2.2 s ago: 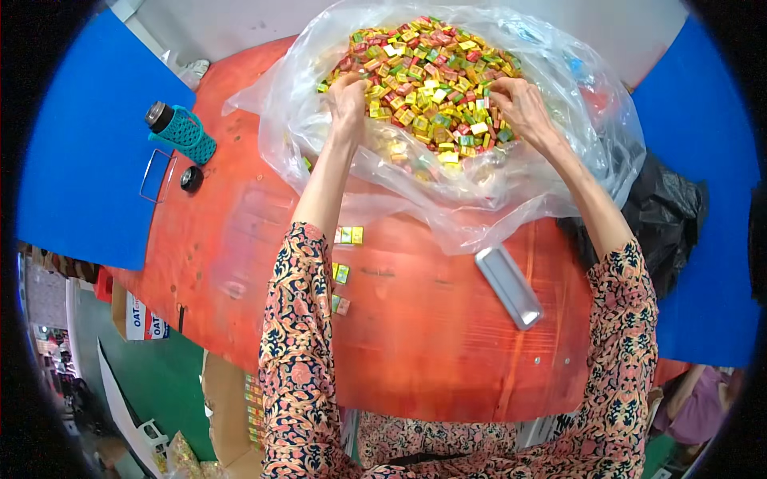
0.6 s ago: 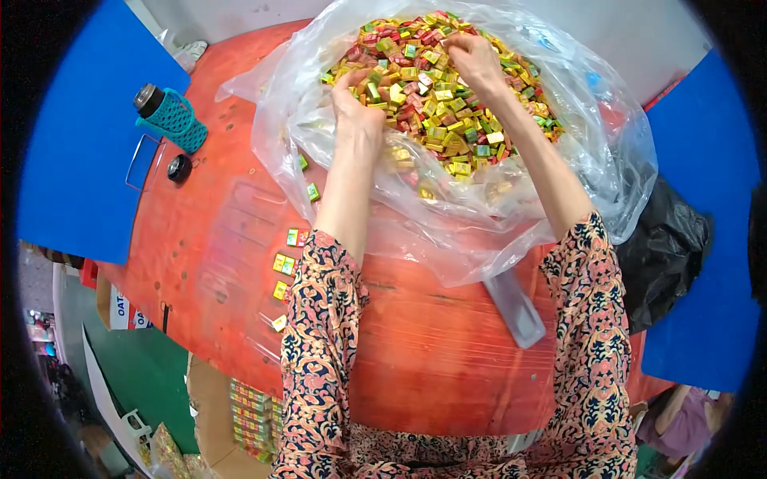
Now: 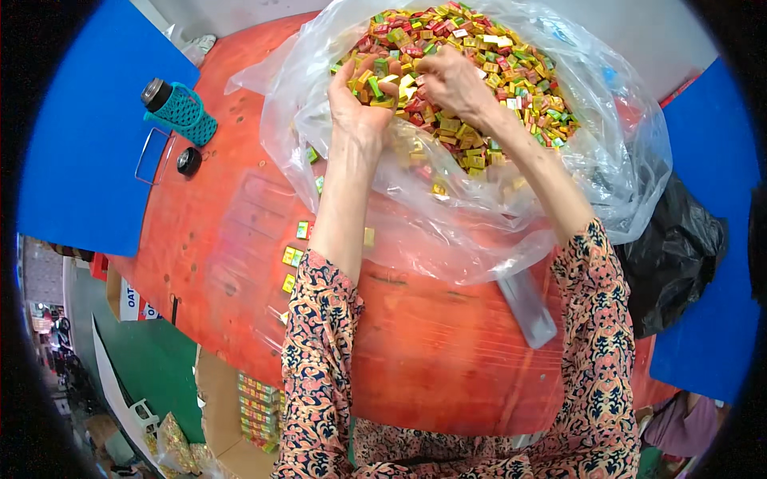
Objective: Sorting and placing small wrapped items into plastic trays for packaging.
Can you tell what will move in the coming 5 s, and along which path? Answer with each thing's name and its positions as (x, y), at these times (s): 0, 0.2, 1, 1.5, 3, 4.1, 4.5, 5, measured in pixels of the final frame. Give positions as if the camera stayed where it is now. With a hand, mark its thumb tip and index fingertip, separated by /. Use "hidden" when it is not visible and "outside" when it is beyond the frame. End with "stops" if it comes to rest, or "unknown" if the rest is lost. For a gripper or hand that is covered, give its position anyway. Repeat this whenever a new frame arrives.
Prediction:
large clear plastic bag of candies: (461, 129) (461, 129) (461, 129) (461, 119) (474, 104) (466, 103) (472, 103) (478, 99)
handful of wrapped candies: (372, 84) (365, 86) (389, 367) (403, 363) stops
left hand: (348, 59)/(371, 55) (339, 57)/(364, 52) (375, 337)/(392, 340) (388, 334)/(405, 337) stops
right hand: (432, 73)/(424, 64) (414, 106)/(414, 99) (415, 114)/(403, 114) (343, 185)/(331, 177) (495, 12)/(502, 17) (586, 11)/(586, 14) (422, 126)/(424, 123) (425, 110)/(428, 107)

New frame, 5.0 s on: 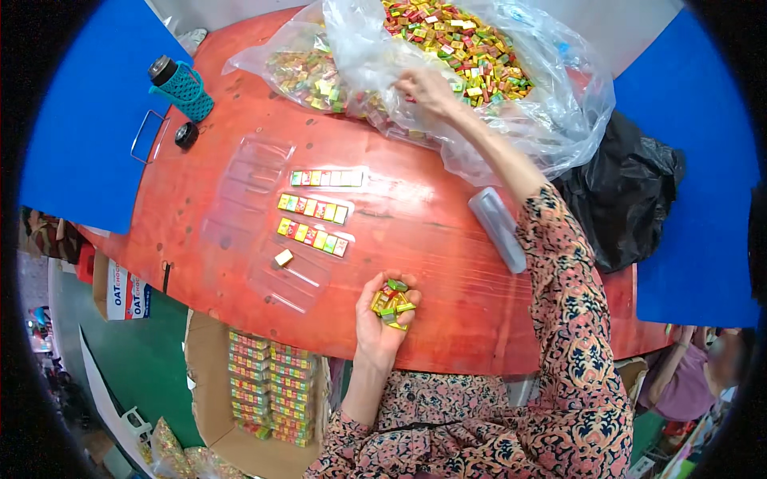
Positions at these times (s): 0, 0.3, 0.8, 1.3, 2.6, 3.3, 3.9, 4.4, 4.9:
large clear plastic bag of candies: (441, 72) (430, 91) stops
handful of wrapped candies: (393, 303) (388, 306) (393, 310) (389, 315) (361, 339) stops
green wrapped candy: hidden hidden hidden (392, 296) (362, 319) stops
left hand: (375, 276)/(393, 275) (372, 279)/(388, 278) (376, 284)/(397, 283) (374, 290)/(390, 289) (342, 315)/(357, 311) stops
right hand: (397, 84)/(399, 83) (463, 33)/(460, 44) (463, 39)/(470, 39) (404, 68)/(402, 71) (290, 250)/(288, 241) (298, 245)/(292, 243) (314, 256)/(306, 249) (320, 254)/(317, 247) (306, 252)/(297, 248)

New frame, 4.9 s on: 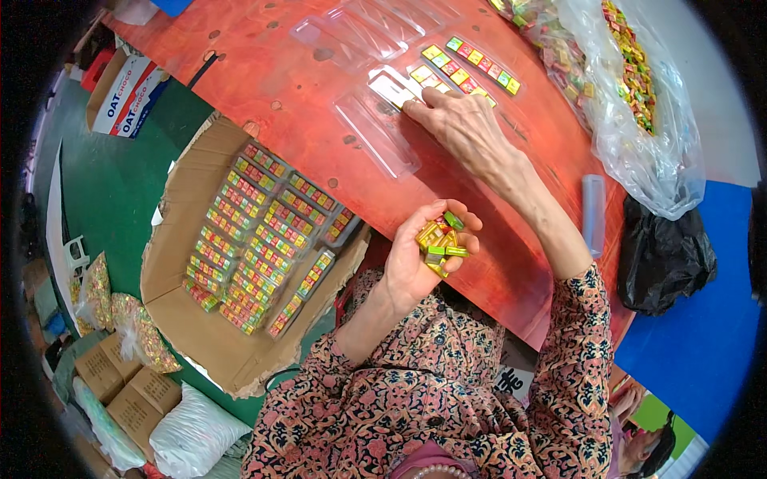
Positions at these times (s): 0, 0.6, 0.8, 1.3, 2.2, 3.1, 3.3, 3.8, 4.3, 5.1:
green wrapped candy: (454, 221) (454, 221) (452, 214) (457, 202) (422, 124) (423, 132) (433, 132) stops
right hand: (433, 115)/(422, 106) (435, 120)/(434, 115) (456, 169)/(458, 176) (463, 196)/(462, 189) (438, 132)/(443, 132) (438, 129)/(434, 124) (446, 139)/(448, 133) (433, 222)/(433, 216) (427, 120)/(432, 114) (456, 203)/(448, 189)

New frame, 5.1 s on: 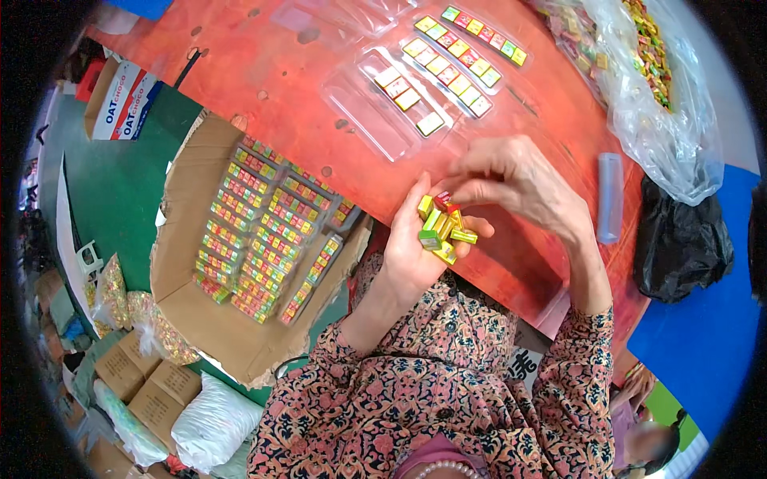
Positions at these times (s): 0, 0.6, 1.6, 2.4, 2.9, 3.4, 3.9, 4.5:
green wrapped candy: (430, 123) (430, 123) (425, 118) (421, 123) (414, 128) (421, 130) (419, 118) (419, 112)
red wrapped candy: (443, 201) (439, 149) (411, 99) stops
right hand: (462, 186)/(453, 171) (455, 154)/(455, 156) (441, 120)/(447, 112) (432, 126)/(439, 113) (431, 123)/(434, 118) (437, 143)/(442, 140) (432, 128)/(445, 123) (458, 89)/(455, 116)

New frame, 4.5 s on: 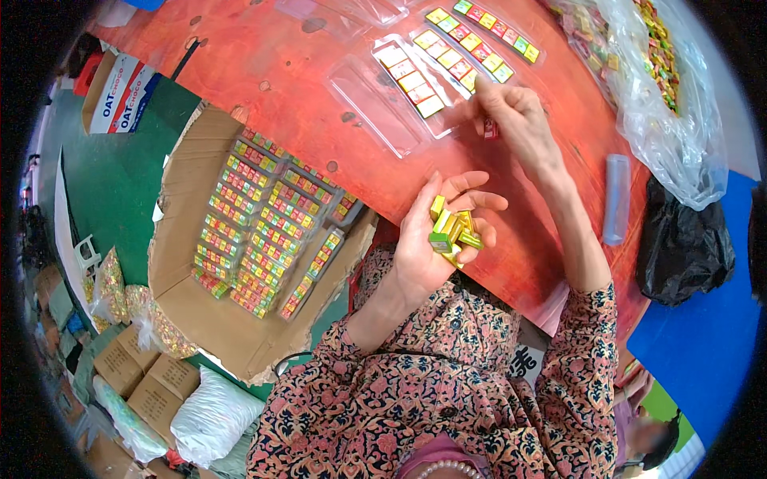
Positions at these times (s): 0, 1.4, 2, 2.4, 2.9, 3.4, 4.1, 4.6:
right hand: (471, 84)/(465, 112) (467, 215)/(469, 211) (449, 114)/(447, 114) (449, 115)/(451, 109) (461, 127)/(464, 117) (479, 230)/(470, 211) (462, 136)/(463, 124) (451, 130)/(447, 121)

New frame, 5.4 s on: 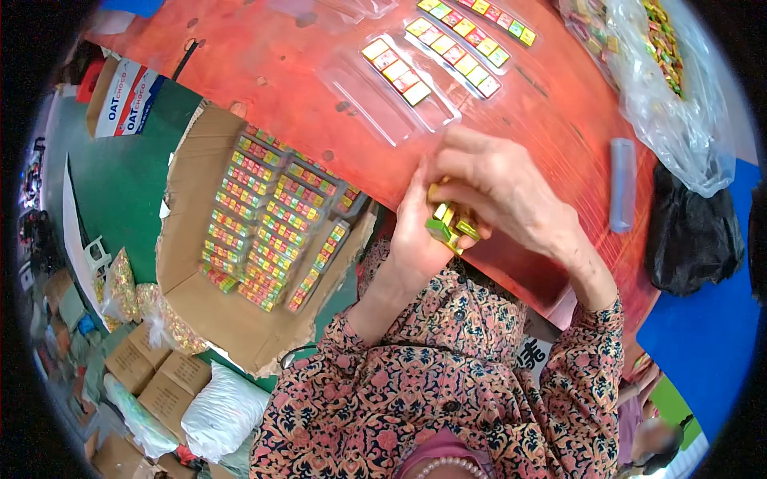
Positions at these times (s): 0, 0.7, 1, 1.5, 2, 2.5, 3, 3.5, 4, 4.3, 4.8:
handful of wrapped candies: (451, 222) (454, 216) (453, 204) (444, 212) (453, 201) (453, 196) (452, 190) (448, 193) (451, 193) (456, 191) (446, 213)
yellow wrapped candy: hidden hidden hidden hidden (462, 113) (373, 53) (392, 60) (373, 52) (417, 26) (505, 114) hidden
left hand: (415, 165)/(461, 170) (418, 155)/(478, 162) (414, 157)/(464, 154) (418, 160)/(469, 155) (422, 155)/(475, 150) (427, 155)/(467, 143) (427, 150)/(462, 133) (419, 152)/(460, 135) (423, 152)/(467, 134) (425, 149)/(471, 133) (407, 155)/(454, 145)
right hand: (444, 196)/(445, 186) (476, 114)/(479, 104) (499, 192)/(499, 172) (483, 215)/(475, 193) (465, 106)/(464, 94) (385, 52)/(380, 44) (407, 60)/(396, 56) (378, 42)/(387, 39) (426, 18)/(404, 23) (479, 73)/(471, 94) (450, 187)/(455, 178)

